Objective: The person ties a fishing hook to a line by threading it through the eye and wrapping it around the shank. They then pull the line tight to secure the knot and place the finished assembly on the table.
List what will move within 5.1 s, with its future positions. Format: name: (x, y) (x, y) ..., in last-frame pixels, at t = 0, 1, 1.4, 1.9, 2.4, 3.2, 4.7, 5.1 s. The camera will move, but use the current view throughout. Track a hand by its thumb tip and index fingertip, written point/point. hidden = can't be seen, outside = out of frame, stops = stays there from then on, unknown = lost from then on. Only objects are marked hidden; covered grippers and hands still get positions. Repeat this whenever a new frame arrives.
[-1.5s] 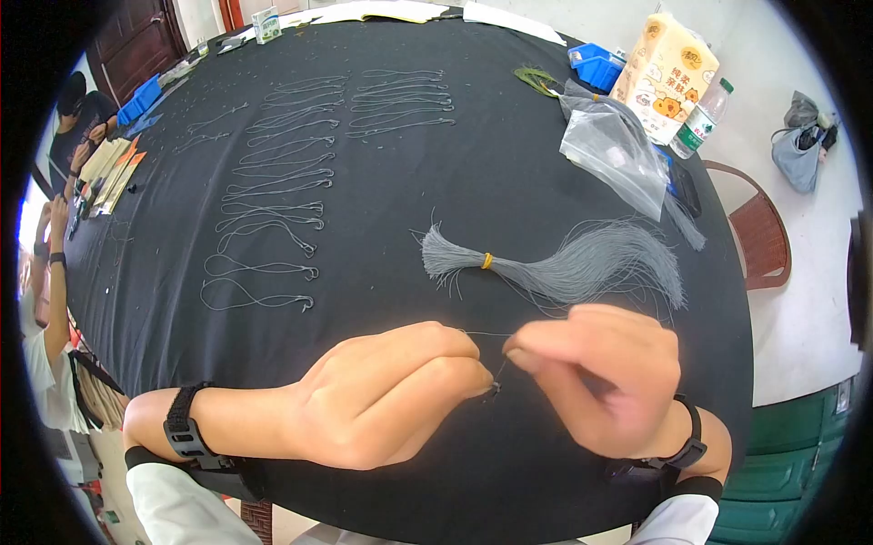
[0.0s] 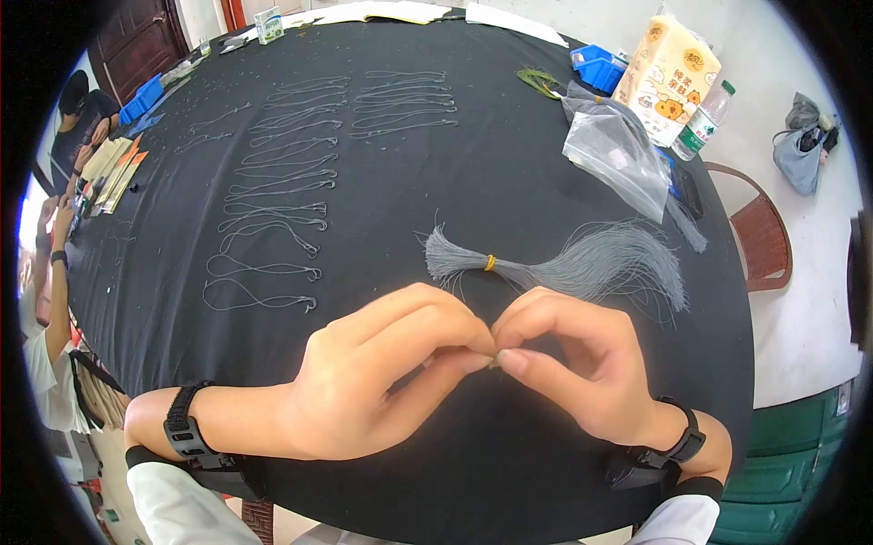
gray fishing line: (494, 360) (486, 344) (490, 341) (546, 323) (584, 317) (570, 316) (557, 306) (487, 332)
small metal fishing hook: (492, 364) (486, 351) (483, 346) (481, 351) (480, 357) (480, 333) (461, 311) hidden
left hand: (463, 358)/(479, 338) (472, 370)/(475, 352) (461, 351)/(466, 338) (469, 357)/(467, 351) (466, 359)/(468, 359) (450, 338)/(466, 329) (430, 319)/(445, 315) (439, 334)/(445, 330)
right hand: (504, 366)/(494, 353) (500, 364)/(495, 353) (539, 335)/(536, 323) (663, 275)/(667, 267) (718, 262)/(717, 256) (711, 279)/(710, 275) (707, 287)/(708, 271) (558, 350)/(567, 342)

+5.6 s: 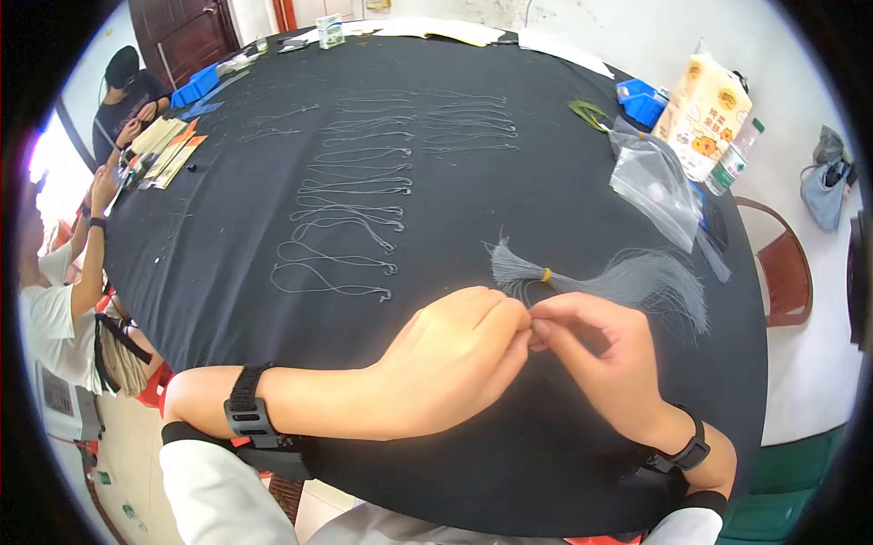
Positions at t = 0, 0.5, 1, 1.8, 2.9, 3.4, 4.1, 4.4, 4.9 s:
gray fishing line: (531, 324) (572, 288) (478, 221) (258, 137) (269, 154) (279, 150) stops
small metal fishing hook: hidden hidden (527, 256) (288, 137) (297, 147) (297, 147) hidden hidden hidden
left hand: (517, 341)/(521, 329) (536, 313)/(557, 290) (429, 215)/(444, 222) (230, 140)/(228, 146) (244, 138)/(237, 138) (524, 298)/(526, 263) (543, 278)/(549, 265) (544, 277)/(550, 265) (507, 334)/(492, 322)
right hand: (541, 328)/(532, 315) (592, 292)/(581, 275) (532, 229)/(516, 212) (290, 131)/(287, 134) (366, 90)/(370, 98) (588, 291)/(596, 280) (608, 299)/(610, 294) (663, 358)/(662, 354) (602, 397)/(608, 365)

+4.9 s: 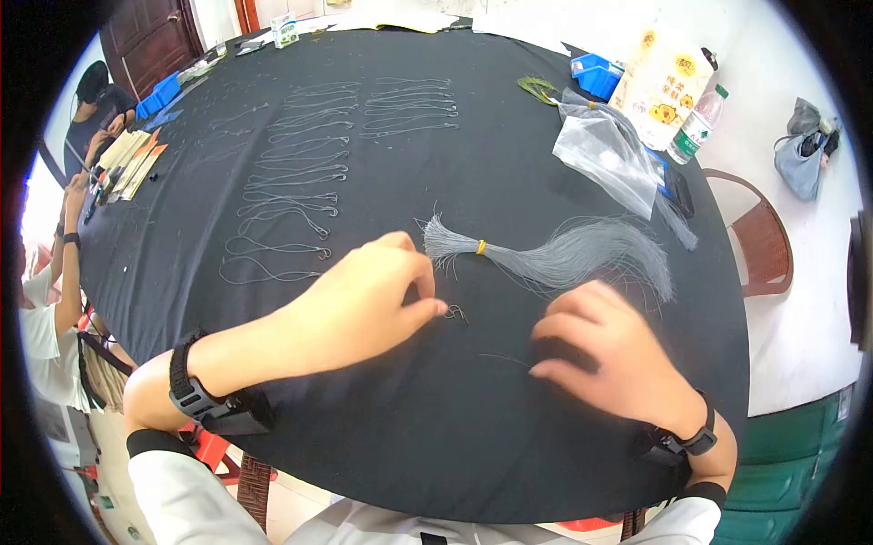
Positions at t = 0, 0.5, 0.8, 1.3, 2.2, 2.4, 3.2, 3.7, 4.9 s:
gray fishing line: (507, 358) (501, 328) (493, 304) (487, 318) (485, 330) (487, 336) (486, 338) (483, 340) (542, 218)
small metal fishing hook: hidden (446, 308) (444, 311) (471, 328) (482, 329) (484, 339) (483, 341) (481, 341) (420, 201)
left hand: (436, 310)/(420, 298) (434, 311)/(431, 297) (433, 315)/(431, 300) (463, 338)/(474, 311) (459, 337)/(472, 321) (464, 348)/(474, 330) (463, 349)/(473, 331) (458, 345)/(471, 332) (404, 197)/(414, 211)
right hand: (545, 373)/(549, 338) (517, 339)/(522, 329) (509, 317)/(508, 309) (504, 328)/(500, 324) (494, 337)/(490, 330) (494, 339)/(486, 339) (493, 343)/(488, 344) (492, 345)/(488, 347) (683, 257)/(680, 257)

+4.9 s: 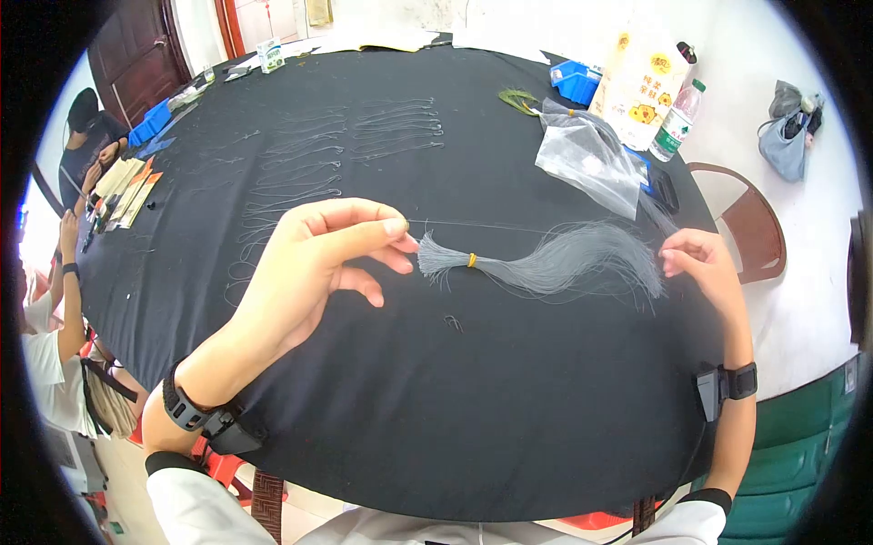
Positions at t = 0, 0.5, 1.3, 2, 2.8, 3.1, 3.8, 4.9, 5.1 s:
gray fishing line: (525, 229) (513, 317) (486, 317) (484, 306) (480, 298) (476, 299) (490, 290) (491, 311) (491, 324)
small metal fishing hook: (408, 222) (440, 264) (482, 319) (478, 310) (471, 294) (464, 284) (469, 290) (488, 326) (491, 330)
left hand: (394, 220)/(404, 231) (470, 284)/(482, 298) (473, 316)/(477, 321) (469, 312)/(473, 317) (461, 297)/(464, 293) (449, 290)/(449, 285) (442, 298)/(451, 291) (464, 332)/(476, 318) (466, 335)/(477, 322)
right hand: (668, 253)/(664, 253) (531, 345)/(535, 333) (513, 331)/(499, 304) (502, 317)/(493, 299) (492, 318)/(482, 323) (494, 318)/(491, 310) (502, 327)/(504, 304) (508, 310)/(505, 295) (499, 314)/(497, 302)

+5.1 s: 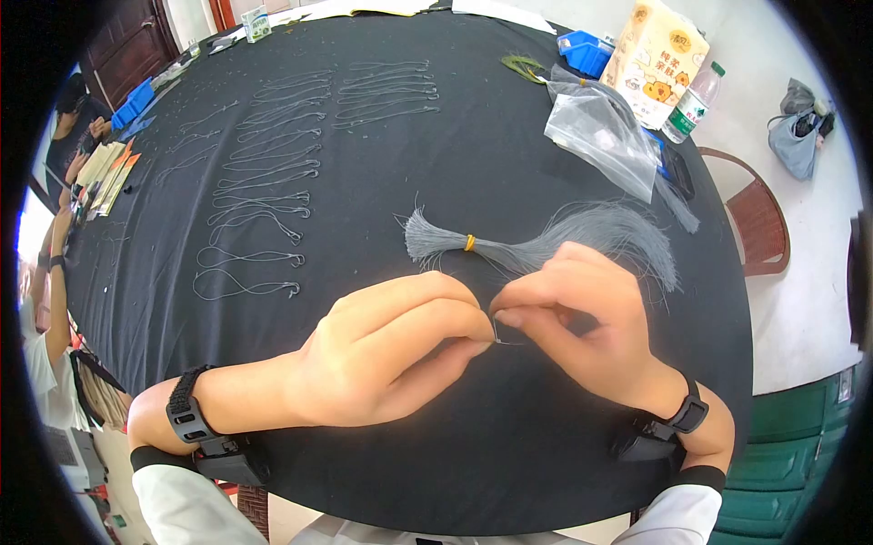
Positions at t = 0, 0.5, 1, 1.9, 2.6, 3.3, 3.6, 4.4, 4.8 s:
gray fishing line: (496, 330) (498, 334) (499, 338) (492, 308) (494, 309) (495, 340) (492, 322) (490, 309) (504, 284)
small metal fishing hook: (496, 339) (497, 336) (499, 343) (482, 301) (474, 292) (484, 310) stops
left hand: (464, 343)/(480, 330) (471, 344)/(480, 332) (465, 348)/(482, 333) (445, 315)/(457, 294) (447, 301)/(455, 294) (450, 317)/(468, 303) (455, 324)/(473, 311) (458, 325)/(460, 315) (464, 327)/(471, 315)
right hand: (505, 316)/(504, 303) (496, 338)/(485, 325) (495, 350)/(483, 333) (481, 365)/(466, 360) (471, 378)/(472, 355) (512, 331)/(512, 306) (505, 322)/(500, 307) (507, 327)/(500, 306) (509, 330)/(490, 313)

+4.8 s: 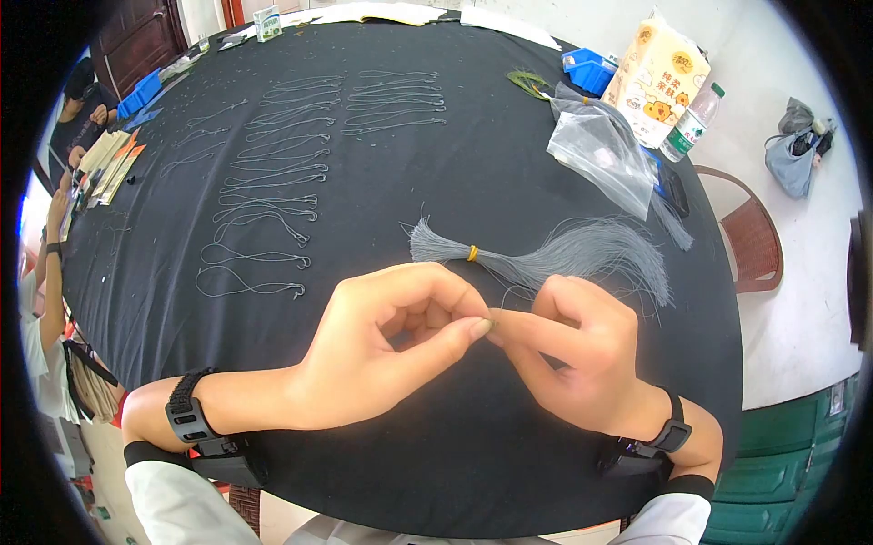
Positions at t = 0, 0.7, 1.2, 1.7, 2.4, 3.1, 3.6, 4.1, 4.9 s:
gray fishing line: (507, 293) (508, 323) (506, 328) (498, 354) (505, 344) (514, 332) (505, 343) (510, 354) (512, 332)
small metal fishing hook: (491, 322) (491, 326) (502, 355) (499, 357) (495, 335) (512, 369) (508, 365) (505, 352) (509, 368)
left hand: (469, 333)/(476, 321) (461, 334)/(473, 320) (469, 356)/(485, 348) (464, 354)/(483, 341) (461, 335)/(476, 326) (478, 367)/(489, 355) (471, 356)/(486, 347) (471, 347)/(485, 336) (481, 363)/(485, 350)
right hand: (510, 337)/(494, 320) (515, 380)/(485, 356) (524, 318)/(522, 304) (499, 352)/(491, 341) (515, 387)/(495, 363) (528, 325)/(527, 305) (516, 333)/(504, 319) (509, 377)/(493, 360) (525, 330)/(525, 307)

